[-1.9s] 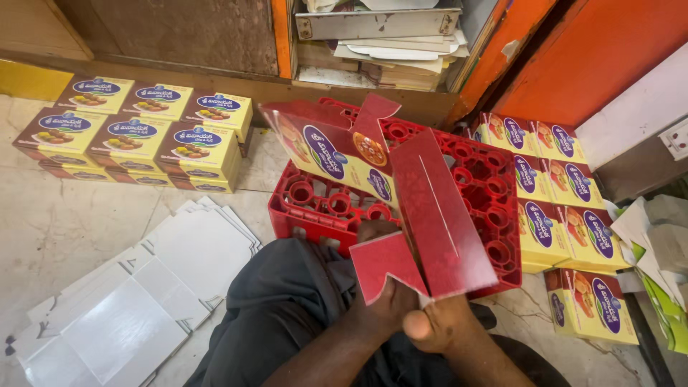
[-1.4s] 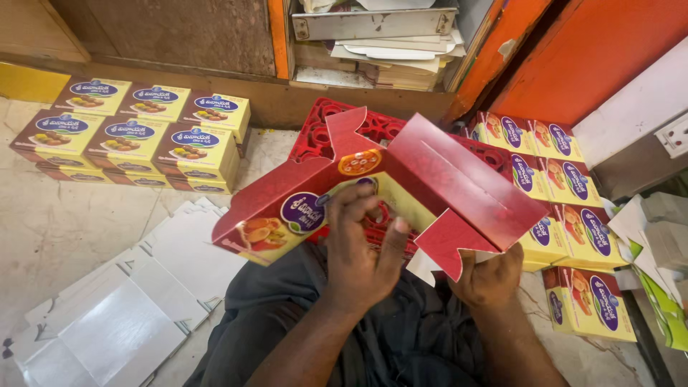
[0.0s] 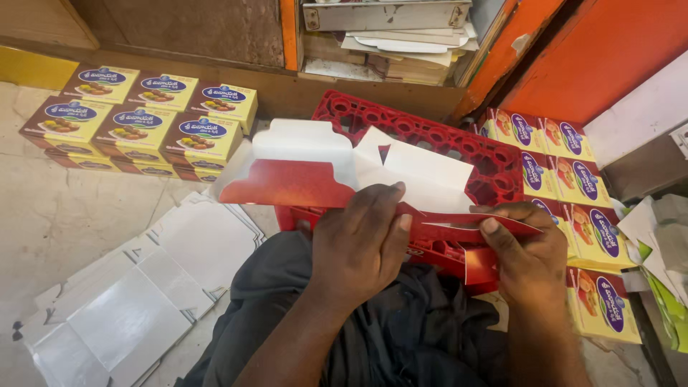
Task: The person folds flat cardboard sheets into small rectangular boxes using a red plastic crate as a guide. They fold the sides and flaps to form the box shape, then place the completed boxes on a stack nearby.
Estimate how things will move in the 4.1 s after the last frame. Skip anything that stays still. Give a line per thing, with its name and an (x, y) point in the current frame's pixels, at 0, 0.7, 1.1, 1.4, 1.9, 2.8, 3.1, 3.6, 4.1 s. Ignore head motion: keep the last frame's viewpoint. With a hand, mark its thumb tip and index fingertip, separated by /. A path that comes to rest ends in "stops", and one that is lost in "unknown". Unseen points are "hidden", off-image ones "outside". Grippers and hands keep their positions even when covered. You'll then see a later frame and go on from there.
yellow and maroon cardboard sweet box: (371, 193) (397, 186) (400, 197) (408, 210) (372, 232) (382, 258) (397, 264) (398, 263) (421, 142)
left hand: (407, 218)/(400, 188) (419, 237)/(425, 211) (413, 255)/(399, 246) (406, 270)/(397, 257) (384, 216)/(379, 184) (381, 212)/(385, 203) (387, 221)/(392, 214) (397, 226)/(403, 211) (454, 258)/(441, 217)
right hand: (489, 223)/(492, 217) (479, 230)/(486, 228) (455, 252)/(457, 236) (483, 214)/(501, 185) (450, 217)/(450, 212) (453, 233)/(441, 226) (459, 237)/(448, 226) (458, 240)/(445, 230) (479, 209)/(471, 192)

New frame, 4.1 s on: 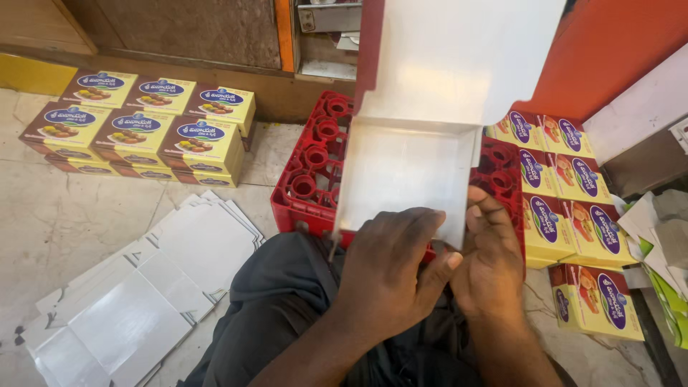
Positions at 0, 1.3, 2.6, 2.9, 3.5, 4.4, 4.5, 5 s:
yellow and maroon cardboard sweet box: (419, 145) (463, 166) (471, 179) (449, 197) (363, 143) stops
left hand: (452, 261)/(439, 220) (406, 223)/(400, 209) (392, 226)/(386, 194) (410, 256)/(393, 188) (373, 204)/(322, 173) (391, 218)/(337, 182) (392, 221)/(339, 183) (392, 217)/(343, 182)
right hand: (478, 212)/(469, 194) (450, 208)/(472, 187) (511, 232)/(502, 176) (504, 217)/(495, 187) (420, 229)/(426, 215) (416, 225)/(422, 218) (414, 226)/(419, 218) (411, 227)/(425, 210)

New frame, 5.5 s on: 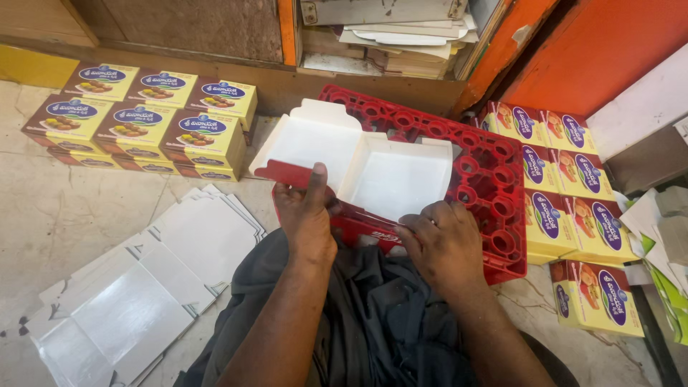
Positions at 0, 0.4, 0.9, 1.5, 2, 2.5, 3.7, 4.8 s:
yellow and maroon cardboard sweet box: (357, 167) (359, 159) (417, 159) (420, 166) (412, 178) (411, 175) (410, 175) (392, 199)
left hand: (321, 168)/(298, 165) (316, 172)/(296, 164) (396, 214)/(404, 174) (395, 226)/(412, 187) (395, 212)/(383, 191) (421, 231)/(407, 200) (392, 215)/(381, 199) (390, 202)/(372, 168)
right hand: (398, 232)/(406, 221) (422, 209)/(463, 180) (437, 207)/(475, 164) (441, 219)/(472, 164) (464, 199)/(473, 182) (462, 203)/(469, 187) (456, 204)/(454, 192) (414, 235)/(420, 198)

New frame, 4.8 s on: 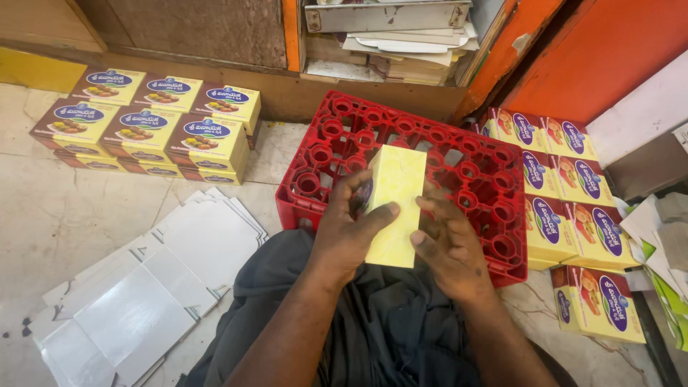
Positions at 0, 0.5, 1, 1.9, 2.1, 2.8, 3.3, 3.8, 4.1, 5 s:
yellow and maroon cardboard sweet box: (394, 204) (408, 214) (409, 217) (407, 190) (406, 189) (522, 179) (602, 304) (609, 294) (605, 285) (602, 292)
left hand: (393, 208)/(374, 175) (387, 221)/(388, 178) (401, 230)/(396, 181) (389, 223)/(391, 196) (388, 217)/(390, 196) (405, 218)/(401, 196) (403, 218)/(395, 201) (407, 224)/(400, 206) (393, 221)/(386, 205) (250, 257)/(238, 251)
right hand: (415, 240)/(422, 204) (436, 246)/(448, 196) (432, 251)/(449, 188) (434, 226)/(428, 194) (422, 232)/(434, 188) (521, 222)/(569, 192) (580, 325)/(639, 343) (580, 301)/(635, 311) (571, 288)/(633, 281) (356, 237)/(364, 205)

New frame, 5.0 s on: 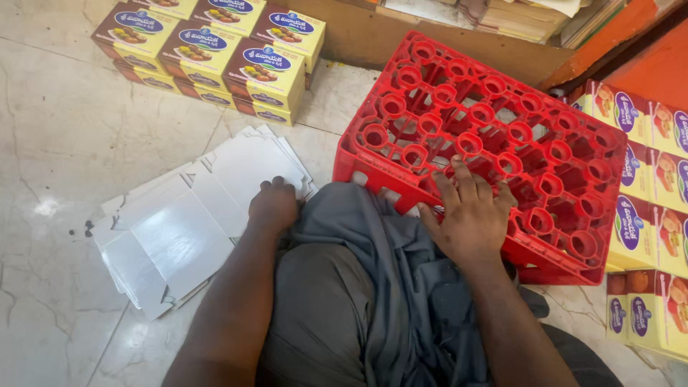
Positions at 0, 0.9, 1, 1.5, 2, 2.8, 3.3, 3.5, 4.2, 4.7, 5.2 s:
flat white die-cut cardboard sheet: (193, 220) (281, 55) (447, 83) (542, 117) (530, 112) (532, 113) (519, 102) (517, 99) (510, 101) (494, 106) (470, 112)
left hand: (300, 203)/(288, 195) (271, 128)/(264, 142) (394, 173)/(399, 175) (460, 206)/(455, 183) (477, 200)/(465, 193) (475, 192)/(469, 174) (457, 180)/(454, 153) (448, 177)/(447, 153) (455, 183)/(456, 157) (459, 213)/(458, 181) (448, 195)/(460, 188)
right hand: (423, 205)/(441, 172) (432, 211)/(453, 177) (473, 198)/(496, 177) (532, 228)/(549, 197) (512, 224)/(522, 203) (469, 220)/(490, 195) (458, 230)/(481, 185) (462, 229)/(491, 185) (439, 229)/(465, 182) (465, 223)/(485, 197) (485, 229)/(494, 208)

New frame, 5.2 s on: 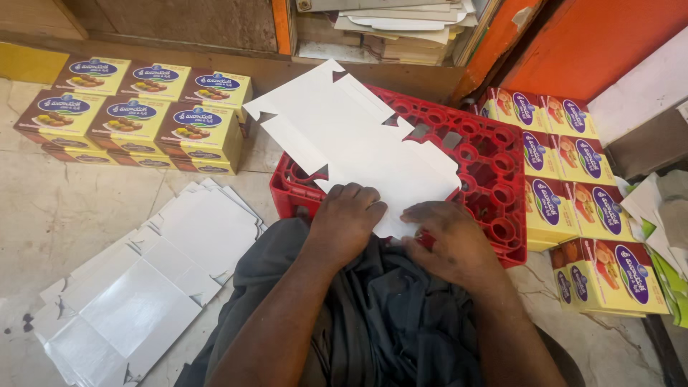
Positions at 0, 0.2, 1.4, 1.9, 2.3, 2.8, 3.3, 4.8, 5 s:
flat white die-cut cardboard sheet: (355, 148) (332, 157) (320, 163) (328, 165) (331, 164) (345, 159) (345, 167) (368, 182) (375, 179)
left hand: (371, 218)/(380, 209) (375, 224)/(380, 219) (375, 201)/(378, 187) (390, 234)/(384, 200) (380, 228)/(372, 206) (389, 244)/(389, 205) (366, 216)/(367, 213) (374, 220)/(363, 200) (386, 217)/(377, 202)
right hand: (410, 240)/(413, 220) (420, 238)/(423, 223) (359, 259)/(386, 199) (387, 250)/(395, 202) (382, 249)/(400, 202) (383, 254)/(397, 196) (382, 252)/(400, 199) (386, 240)/(398, 205) (385, 252)/(390, 200)

